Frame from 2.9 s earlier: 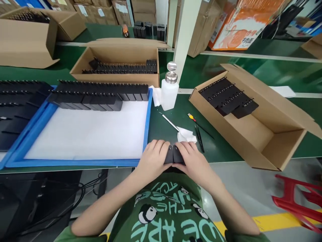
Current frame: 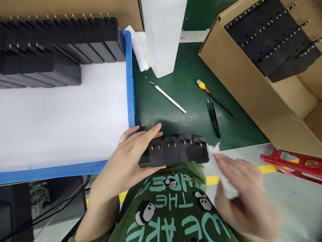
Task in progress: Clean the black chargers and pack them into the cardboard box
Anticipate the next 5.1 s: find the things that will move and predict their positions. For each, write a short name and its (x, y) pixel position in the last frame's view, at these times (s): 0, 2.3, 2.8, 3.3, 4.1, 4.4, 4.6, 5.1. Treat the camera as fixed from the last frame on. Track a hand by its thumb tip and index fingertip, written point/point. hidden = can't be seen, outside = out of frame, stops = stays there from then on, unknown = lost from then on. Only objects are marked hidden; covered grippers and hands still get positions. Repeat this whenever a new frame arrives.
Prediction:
white cleaning cloth: (224, 175) (202, 168) (273, 188) (238, 191) (255, 124) outside outside outside
pair of black chargers: (165, 152) (164, 154) (166, 152) (163, 150) (174, 154) (171, 149) stops
black charger: (201, 150) (200, 142) (202, 147) (203, 147) (200, 154) (198, 151) stops
left hand: (163, 163)/(161, 126) (180, 163)/(182, 132) (178, 161)/(179, 134) (183, 174)/(178, 128) (195, 163)/(194, 139) (195, 163)/(192, 139) (196, 163)/(190, 140) (196, 162)/(189, 141)
right hand: (217, 177)/(212, 163) (200, 171)/(196, 169) (200, 184)/(193, 177) (249, 194)/(224, 180) (256, 117)/(267, 120) unknown

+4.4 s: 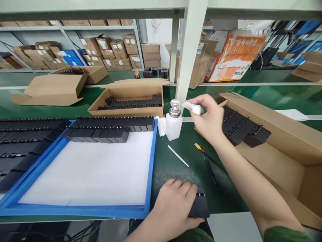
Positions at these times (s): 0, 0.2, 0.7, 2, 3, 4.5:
white cleaning cloth: (193, 108) (181, 115) (180, 109) (220, 223) (201, 221) (209, 186)
pair of black chargers: (179, 204) (179, 205) (179, 205) hidden hidden (173, 200)
black charger: (202, 205) (202, 206) (202, 205) (202, 204) (201, 195) (200, 194)
left hand: (203, 224)/(196, 191) (204, 224)/(195, 192) (204, 223)/(193, 194) (198, 204)/(195, 188) (192, 198)/(194, 188) outside/(191, 241)
right hand: (192, 110)/(190, 108) (182, 117)/(175, 114) (184, 112)/(175, 109) (219, 226)/(211, 210) (215, 238)/(201, 211) (206, 182)/(195, 179)

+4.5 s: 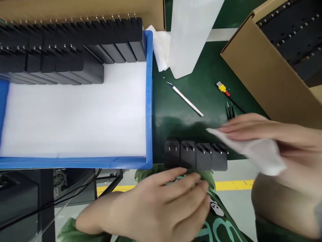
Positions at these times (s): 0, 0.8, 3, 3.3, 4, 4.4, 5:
white cleaning cloth: (254, 152) (221, 150) (252, 149) (253, 139) (254, 117) (256, 131) (226, 142)
pair of black chargers: (180, 154) (176, 149) hidden (179, 153) (179, 153) (179, 153) (192, 156)
black charger: (204, 156) hidden (211, 160) hidden outside outside outside
left hand: (196, 209)/(203, 196) (214, 180)/(216, 172) (205, 163)/(210, 144) unknown
right hand: (239, 141)/(228, 140) (214, 143)/(199, 139) (238, 147)/(253, 135) unknown

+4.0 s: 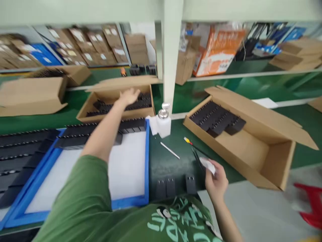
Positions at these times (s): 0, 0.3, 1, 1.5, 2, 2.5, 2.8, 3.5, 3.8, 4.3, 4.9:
white cleaning cloth: (208, 165) (213, 175) (197, 184) (211, 187) (213, 185) (210, 197) (196, 207) (209, 207) (202, 208) (197, 213) (194, 213)
pair of black chargers: (166, 188) (166, 188) (175, 195) (175, 187) (180, 190) (179, 193) (180, 196) stops
black charger: (141, 110) (146, 104) stops
black charger: (191, 184) (191, 184) (190, 193) (187, 186) (188, 187) (189, 193) (190, 191) (190, 193) (189, 193) stops
right hand: (211, 177)/(211, 170) (213, 178)/(213, 171) (200, 188)/(196, 179) (209, 186)/(213, 183) (211, 182)/(214, 183) (203, 195)/(203, 188) (195, 208)/(193, 213) (212, 207)/(209, 211) (205, 208)/(202, 203) (197, 213)/(193, 217) (195, 211)/(192, 217)

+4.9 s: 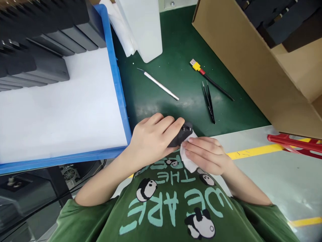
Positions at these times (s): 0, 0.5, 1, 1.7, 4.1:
white cleaning cloth: (189, 153) (270, 139) (244, 138) (249, 127) (248, 117)
pair of black chargers: (173, 136) (171, 136) (169, 132) (155, 138) (155, 138)
left hand: (176, 137)/(181, 121) (179, 138)/(181, 122) (183, 140)/(182, 123) unknown
right hand: (190, 152)/(185, 156) (218, 153)/(218, 143) (238, 134)/(249, 135) (251, 129)/(260, 125) (251, 115)/(258, 114)

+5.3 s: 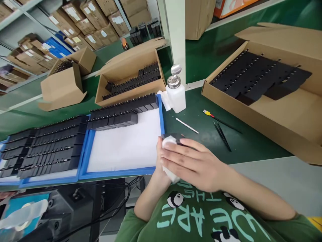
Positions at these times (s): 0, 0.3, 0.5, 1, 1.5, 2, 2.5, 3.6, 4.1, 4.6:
white cleaning cloth: (170, 158) (175, 166) (199, 146) (197, 156) (197, 156) (197, 156) (197, 156) (233, 145) (180, 170) (185, 169)
pair of black chargers: (176, 146) (173, 143) (167, 147) (195, 140) (266, 103) (275, 96) (289, 86) (289, 86) (289, 86) hidden
row of black chargers: (126, 120) (126, 120) (126, 120) (126, 120) (126, 120) (120, 120) (126, 120) (188, 152) stops
right hand: (191, 165)/(173, 160) (193, 168)/(175, 163) (201, 155)/(186, 151) (207, 152)/(197, 132) (271, 100)/(289, 94) unknown

